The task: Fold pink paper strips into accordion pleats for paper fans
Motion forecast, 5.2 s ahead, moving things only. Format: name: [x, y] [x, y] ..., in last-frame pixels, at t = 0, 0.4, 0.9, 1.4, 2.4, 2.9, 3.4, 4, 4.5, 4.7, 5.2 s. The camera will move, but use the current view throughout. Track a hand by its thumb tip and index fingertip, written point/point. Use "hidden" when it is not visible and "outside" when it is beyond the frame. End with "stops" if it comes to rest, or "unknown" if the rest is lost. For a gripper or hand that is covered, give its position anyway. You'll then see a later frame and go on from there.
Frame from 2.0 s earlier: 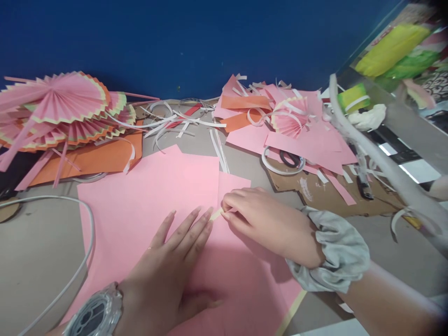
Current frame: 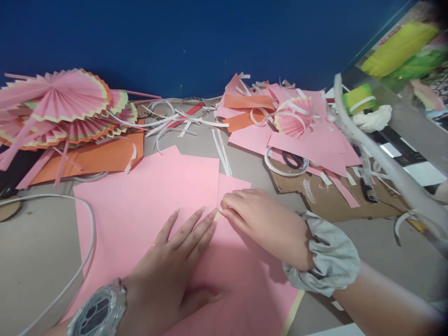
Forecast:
pink paper sheet with yellow edges: [230, 283] [229, 284] [227, 289] [229, 285] [230, 274] [229, 275] [229, 277] stops
left hand: [220, 290]/[216, 225] [222, 302]/[222, 234] [220, 302]/[223, 233] [219, 300]/[223, 232] [221, 284]/[219, 223] [220, 284]/[221, 224] [221, 282]/[223, 226] [220, 280]/[222, 226] [222, 287]/[226, 227] [221, 286]/[226, 226] [241, 278]/[230, 225]
right hand: [224, 207]/[232, 217] [225, 207]/[231, 216] [226, 210]/[230, 215] [236, 196]/[244, 211] [232, 199]/[239, 209] stops

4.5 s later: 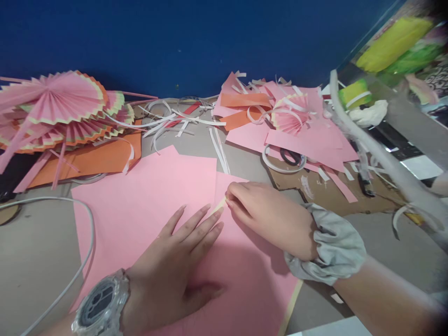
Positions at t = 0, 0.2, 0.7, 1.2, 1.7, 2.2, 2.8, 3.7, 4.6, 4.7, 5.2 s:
pink paper sheet with yellow edges: [228, 274] [229, 277] [228, 276] [229, 270] [230, 268] [230, 269] [231, 270] [231, 271] [229, 259] [223, 257] [217, 250]
left hand: [222, 285]/[225, 225] [221, 284]/[225, 224] [240, 276]/[229, 223] [239, 274]/[227, 211] [233, 269]/[230, 218] [236, 274]/[232, 220] [236, 276]/[230, 217] unknown
right hand: [232, 198]/[237, 206] [232, 199]/[236, 207] [234, 199]/[238, 206] [233, 200]/[237, 207] [234, 198]/[237, 208] [237, 201]/[240, 209] [234, 198]/[237, 205] [235, 196]/[241, 199] [221, 208]/[227, 209] [216, 215]/[224, 217] [212, 213]/[215, 215]

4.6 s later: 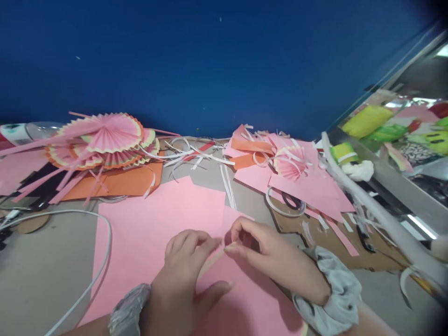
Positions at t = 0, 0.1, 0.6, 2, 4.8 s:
pink paper sheet with yellow edges: [234, 301] [229, 298] [223, 288] [222, 227] [230, 235]
left hand: [229, 281]/[224, 247] [225, 266]/[221, 268] [218, 258]/[211, 270] [184, 215]/[192, 217] [212, 242]/[209, 209]
right hand: [230, 245]/[235, 246] [225, 251]/[231, 254] [221, 248]/[223, 250] [263, 201]/[245, 194] [246, 213]/[234, 191]

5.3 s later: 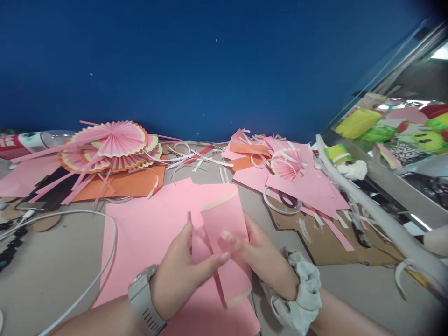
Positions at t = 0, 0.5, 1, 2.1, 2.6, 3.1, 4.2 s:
pink paper sheet with yellow edges: [225, 245] [227, 244] [207, 238] [222, 267] [224, 284] [219, 287] [223, 288]
left hand: [228, 248]/[221, 219] [210, 230]/[220, 223] [192, 214]/[199, 207] [208, 228]/[218, 223] [212, 231]/[219, 225] [200, 222]/[207, 245] [204, 226]/[201, 245]
right hand: [226, 229]/[216, 211] [232, 219]/[225, 221] [219, 250]/[212, 250] [229, 228]/[229, 237] [234, 220]/[238, 237] [230, 226]/[243, 245] [231, 224]/[240, 239]

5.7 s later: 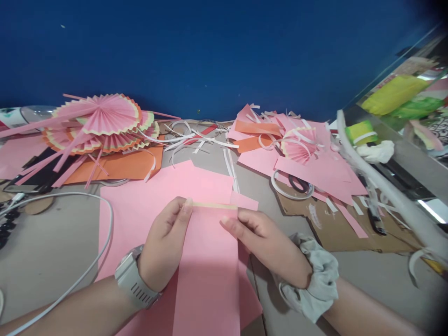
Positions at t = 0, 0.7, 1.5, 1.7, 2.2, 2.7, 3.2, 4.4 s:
pink paper sheet with yellow edges: [209, 271] [214, 262] [219, 261] [219, 259] [219, 272] [219, 276] [223, 259] [224, 218]
left hand: [192, 203]/[193, 221] [211, 215]/[211, 229] [224, 234]/[202, 247] [223, 231]/[201, 245] [223, 238]/[197, 250] [224, 241]/[198, 251] [224, 231]/[199, 244] [207, 205]/[198, 225]
right hand: [224, 220]/[244, 237] [233, 208]/[233, 221] [239, 199]/[244, 211] [240, 198]/[244, 210] [238, 201]/[245, 215] [239, 201]/[248, 216] [243, 197]/[253, 213] unknown

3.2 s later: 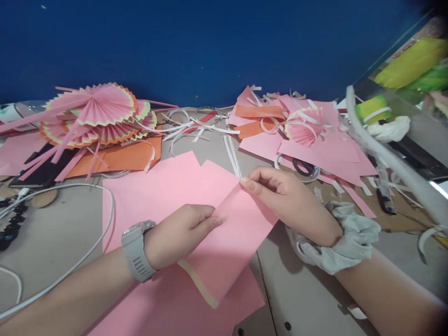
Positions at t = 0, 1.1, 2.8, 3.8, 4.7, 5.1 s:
pink paper sheet with yellow edges: [226, 241] [226, 203] [224, 210] [225, 224] [221, 214] [219, 209]
left hand: [226, 215]/[202, 228] [207, 190]/[200, 211] [208, 195]/[197, 214] [213, 201]/[200, 219] [209, 195]/[207, 214] [206, 193]/[207, 211]

